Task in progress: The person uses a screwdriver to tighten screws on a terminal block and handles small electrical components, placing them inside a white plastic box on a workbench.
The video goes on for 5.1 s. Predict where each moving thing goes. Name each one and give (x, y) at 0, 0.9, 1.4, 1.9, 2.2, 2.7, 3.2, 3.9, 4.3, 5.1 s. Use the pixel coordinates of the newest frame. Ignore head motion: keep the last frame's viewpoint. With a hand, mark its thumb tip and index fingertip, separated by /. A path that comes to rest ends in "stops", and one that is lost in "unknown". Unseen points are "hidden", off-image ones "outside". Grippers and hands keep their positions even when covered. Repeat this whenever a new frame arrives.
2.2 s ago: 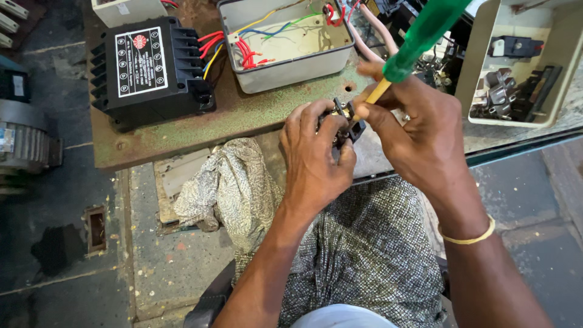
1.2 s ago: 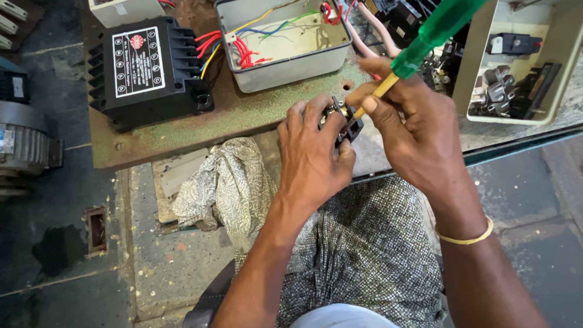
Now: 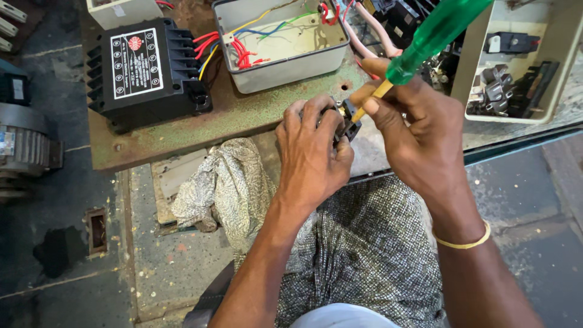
green-handled screwdriver with yellow shaft: (404, 66) (403, 66) (394, 71) (502, 54) (425, 127) hidden hidden (401, 125) (397, 121) (397, 121)
black terminal block: (338, 123) (339, 123) (339, 123) (340, 122) (310, 126) (310, 126) (310, 126) (327, 125) (334, 128) (340, 128)
left hand: (344, 146)/(341, 123) (344, 145)/(341, 125) (344, 147)/(344, 128) (356, 138)/(354, 120) (404, 126)/(404, 105) (434, 115)/(438, 96) (413, 120)/(428, 93) (344, 148)/(337, 112) (345, 150)/(342, 112) (343, 156)/(344, 119)
right hand: (367, 103)/(370, 71) (366, 98)/(368, 76) (354, 103)/(365, 85) (473, 82)/(465, 77) (434, 147)/(436, 138) (405, 155)/(416, 148) (415, 152)/(420, 147) (401, 140)/(408, 140) (375, 156)/(370, 148) (352, 163)/(354, 141)

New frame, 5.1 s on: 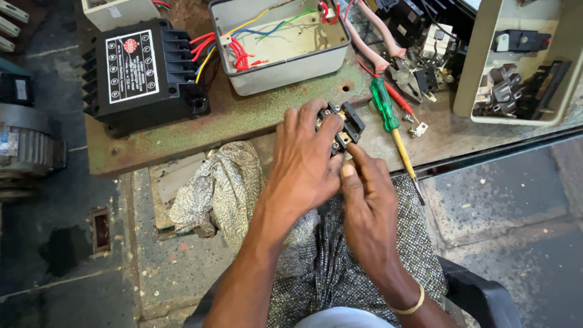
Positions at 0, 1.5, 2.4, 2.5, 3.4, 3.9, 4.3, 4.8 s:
green-handled screwdriver with yellow shaft: (394, 129) (394, 129) (393, 127) (408, 120) (425, 63) (385, 81) (386, 79) (385, 87)
small metal contact plate: (344, 139) (416, 123) stops
left hand: (337, 161)/(337, 123) (341, 159)/(333, 119) (339, 162)/(327, 123) (341, 162)/(330, 123) (340, 163)/(333, 136) (340, 165)/(332, 136) (337, 146)/(340, 120) (346, 140)/(345, 129)
right hand: (346, 169)/(349, 146) (425, 125)/(426, 124) (407, 160)/(409, 165) (422, 153)/(410, 161) (373, 116)/(383, 90) (342, 121)/(354, 110) (347, 121)/(354, 99) (341, 119)/(347, 98)

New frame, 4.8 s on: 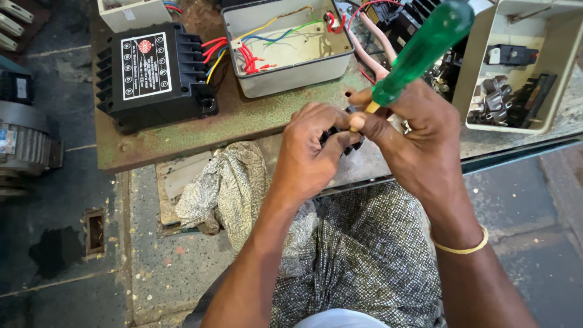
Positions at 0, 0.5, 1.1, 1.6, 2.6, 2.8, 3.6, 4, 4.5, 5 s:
green-handled screwdriver with yellow shaft: (394, 84) (394, 83) (391, 72) (387, 75) (442, 82) (410, 121) (395, 111) stops
black terminal block: (339, 137) (335, 134) (346, 139) (338, 139) (340, 130) (338, 131) (328, 132) stops
left hand: (352, 138)/(352, 128) (360, 135)/(346, 129) (355, 137)/(356, 130) (353, 142)/(352, 132) (346, 158)/(337, 133) (345, 154)/(339, 133) (424, 153)/(422, 129) (422, 150)/(425, 122) (409, 162)/(426, 136) (347, 160)/(339, 123)
right hand: (350, 115)/(356, 96) (354, 114)/(358, 90) (369, 114)/(367, 88) (361, 110)/(355, 86) (432, 114)/(426, 102) (410, 141)/(416, 125) (436, 151)/(433, 140) (437, 150)/(442, 139) (427, 144)/(438, 138) (425, 139)/(433, 135)

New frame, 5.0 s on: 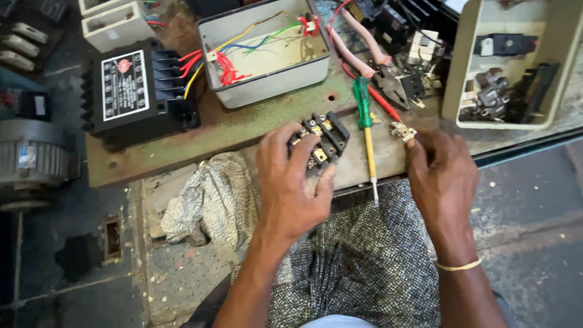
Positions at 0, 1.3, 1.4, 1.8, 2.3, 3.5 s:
small metal contact plate: (320, 156) (341, 177) (342, 177) hidden hidden (397, 140)
left hand: (325, 175)/(312, 137) (326, 169)/(320, 154) (323, 164)/(319, 147) (409, 158)/(405, 143) (408, 159)/(405, 147) (243, 220)/(224, 218)
right hand: (414, 144)/(423, 139) (343, 180)/(345, 167) (345, 181)/(346, 170) (408, 167)/(416, 156) (419, 159)/(429, 158) (461, 170)/(449, 166)

